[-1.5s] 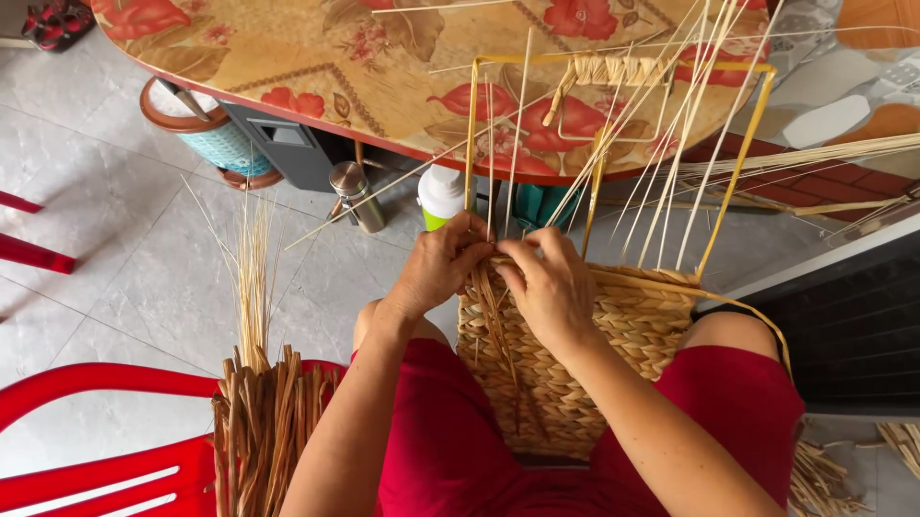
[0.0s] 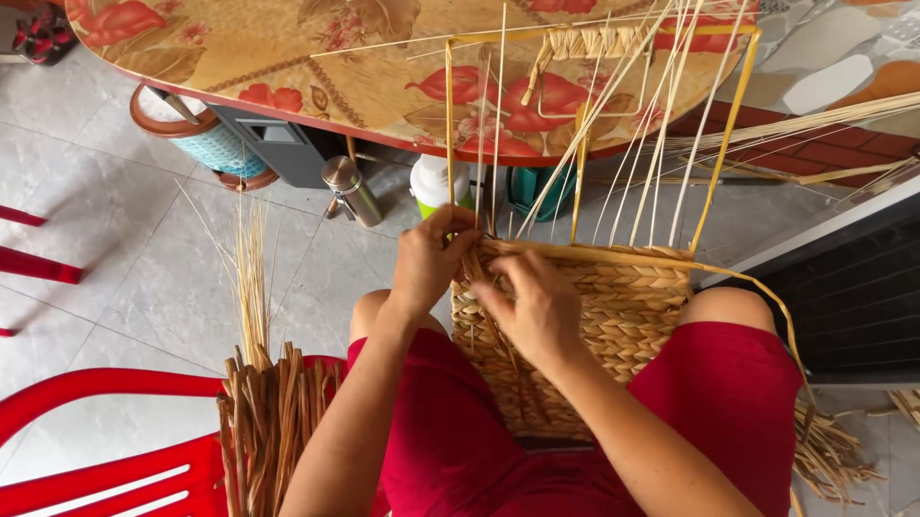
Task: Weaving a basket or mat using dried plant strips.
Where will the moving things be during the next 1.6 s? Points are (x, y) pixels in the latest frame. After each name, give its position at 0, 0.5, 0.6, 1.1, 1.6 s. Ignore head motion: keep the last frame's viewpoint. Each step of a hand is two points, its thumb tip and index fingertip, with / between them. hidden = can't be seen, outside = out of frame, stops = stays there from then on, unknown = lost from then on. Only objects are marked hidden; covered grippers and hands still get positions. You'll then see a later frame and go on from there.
pair of brown dried plant strips: (500, 333) (531, 234) (549, 208) (555, 211) (533, 249)
long tan dried plant strip: (687, 264) (687, 264) (687, 264) (550, 283) (582, 335)
left hand: (475, 230)/(471, 217) (500, 250)/(498, 246) (494, 244)/(488, 241) (479, 245)/(477, 234) (496, 247)/(501, 239)
right hand: (482, 277)/(500, 264) (559, 221)/(552, 216) (578, 202)/(577, 191) (510, 213)/(507, 211) (543, 255)/(543, 223)

